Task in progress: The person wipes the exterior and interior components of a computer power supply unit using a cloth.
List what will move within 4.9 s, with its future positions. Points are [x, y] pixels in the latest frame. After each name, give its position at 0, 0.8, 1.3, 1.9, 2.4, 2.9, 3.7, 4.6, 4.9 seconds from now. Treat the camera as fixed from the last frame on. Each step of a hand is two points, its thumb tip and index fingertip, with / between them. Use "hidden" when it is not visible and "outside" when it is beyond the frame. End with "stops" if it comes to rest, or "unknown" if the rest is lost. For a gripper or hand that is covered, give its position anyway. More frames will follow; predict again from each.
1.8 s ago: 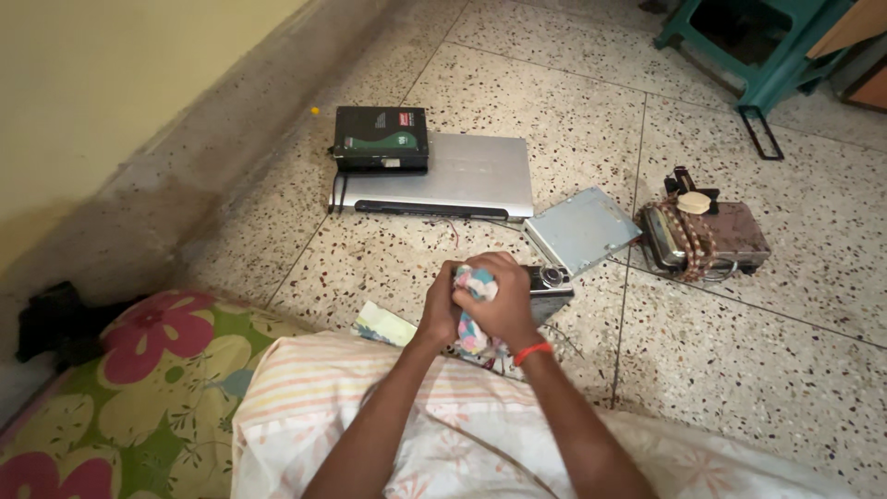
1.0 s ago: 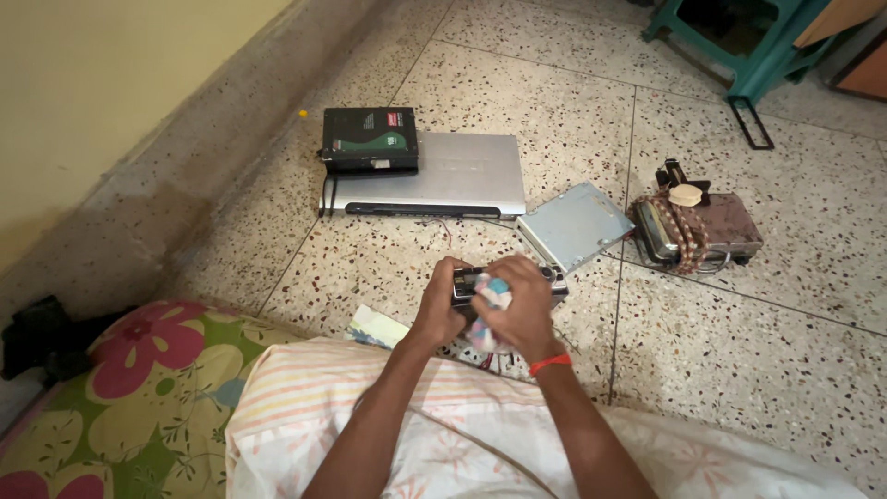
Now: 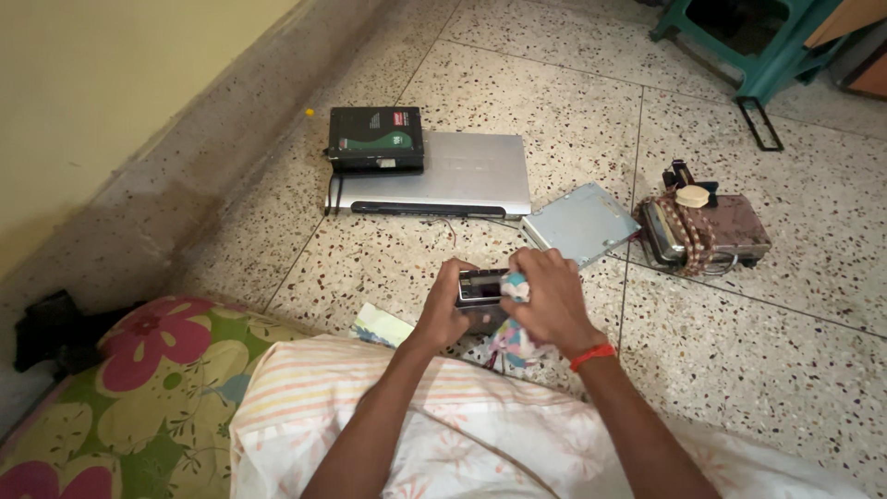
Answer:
perforated metal unit with black faceplate and wires: [499, 298] [535, 296] [532, 297] [538, 292] [534, 285] [509, 283] [500, 287] [505, 289] [509, 287]
multicolored cloth: [516, 327] [477, 315] [467, 319] [474, 316] [480, 307] [489, 299] [521, 296] [528, 293] [530, 291]
left hand: [488, 316]/[473, 273] [461, 264]/[477, 272] [460, 269]/[474, 273] [467, 273]/[478, 266] [469, 293]/[469, 265] [487, 298]/[469, 259] [488, 305]/[472, 263] [499, 300]/[477, 251] [498, 297]/[477, 251]
right hand: [503, 304]/[515, 273] [468, 287]/[474, 266] [445, 263]/[467, 264] [455, 286]/[471, 268] [463, 276]/[480, 253] [481, 274]/[491, 254] [494, 266]/[517, 243] [509, 254]/[542, 238] [530, 246]/[549, 240]

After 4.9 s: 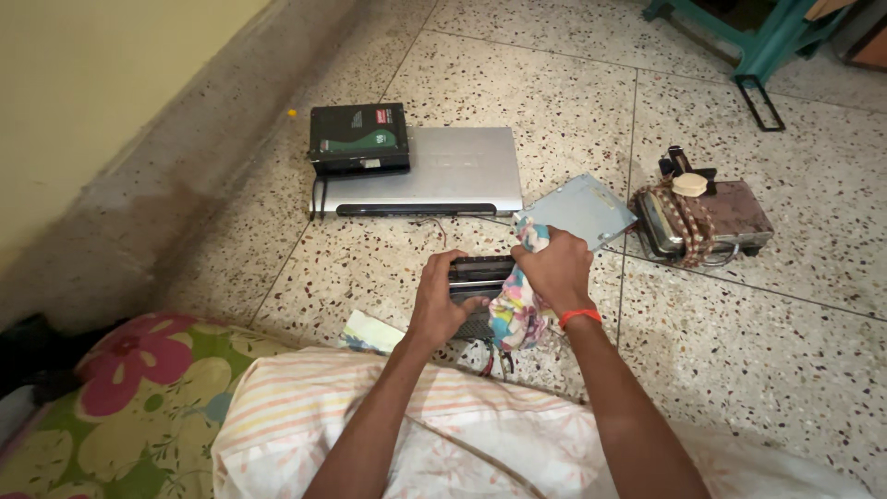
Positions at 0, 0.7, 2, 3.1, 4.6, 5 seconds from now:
perforated metal unit with black faceplate and wires: [496, 291] [499, 291] [489, 291] [522, 286] [482, 301] [503, 300]
multicolored cloth: [518, 294] [527, 297] [517, 309] [453, 291] [510, 310] [473, 313]
left hand: [485, 302]/[462, 254] [488, 302]/[463, 254] [480, 301]/[462, 259] [475, 286]/[475, 265] [482, 324]/[434, 249] [475, 321]/[416, 248]
right hand: [517, 247]/[537, 240] [526, 253]/[567, 259] [509, 307]/[484, 253] [426, 285]/[437, 246] [469, 263]/[487, 254] [427, 271]/[442, 251]

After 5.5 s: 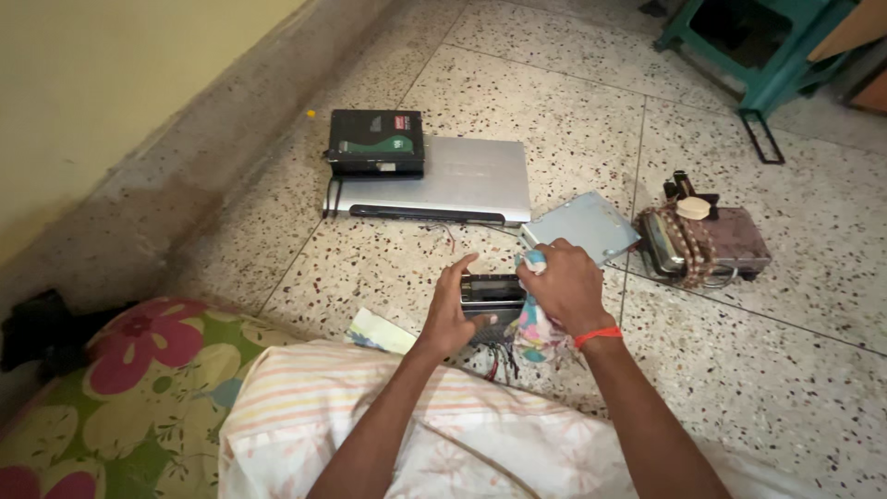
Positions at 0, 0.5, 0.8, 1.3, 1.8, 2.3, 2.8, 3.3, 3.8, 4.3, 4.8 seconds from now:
multicolored cloth: [535, 312] [545, 308] [542, 309] [547, 310] [544, 316] [536, 316] [574, 313] [552, 311] [556, 309] [548, 315] [561, 311]
left hand: [496, 322]/[476, 252] [499, 313]/[483, 267] stops
right hand: [520, 266]/[533, 255] [542, 276]/[554, 256] [537, 255]/[559, 250] [563, 263]/[573, 250] [545, 275]/[554, 260] [544, 264]/[558, 254] [563, 269]/[570, 256] [543, 265]/[563, 258] [542, 274]/[552, 263] [543, 261]/[567, 259] [573, 285]/[585, 274]

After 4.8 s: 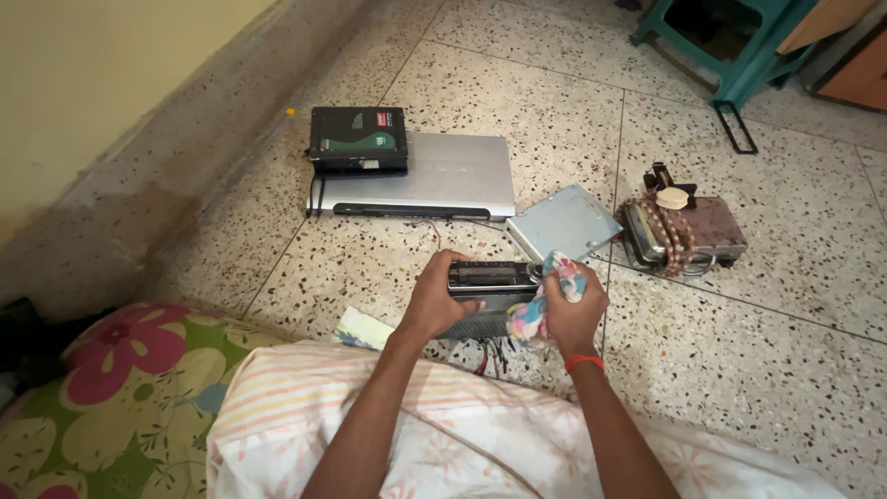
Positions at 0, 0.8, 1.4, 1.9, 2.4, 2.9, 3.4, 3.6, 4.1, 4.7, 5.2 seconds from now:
perforated metal unit with black faceplate and wires: [496, 295] [508, 320] [478, 286] [482, 293] [472, 301] [476, 300] stops
multicolored cloth: [541, 301] [559, 346] [570, 344] [526, 348] [545, 360] [525, 358] [538, 347] [543, 348] [555, 345] [548, 348] [540, 343]
left hand: [482, 305]/[464, 263] [484, 336]/[478, 294] [464, 276]/[424, 229] [455, 274]/[441, 262] [435, 277]/[419, 277] [440, 291]/[424, 264] [443, 339]/[431, 281] stops
right hand: [551, 275]/[563, 264] [565, 304]/[565, 305] [590, 310]/[591, 311] [505, 340]/[516, 318] [483, 363]/[484, 327] [495, 348]/[501, 319] [465, 377]/[464, 341] [475, 364]/[463, 338] [497, 351]/[485, 331] [480, 352]/[472, 333] [506, 321]/[505, 310]

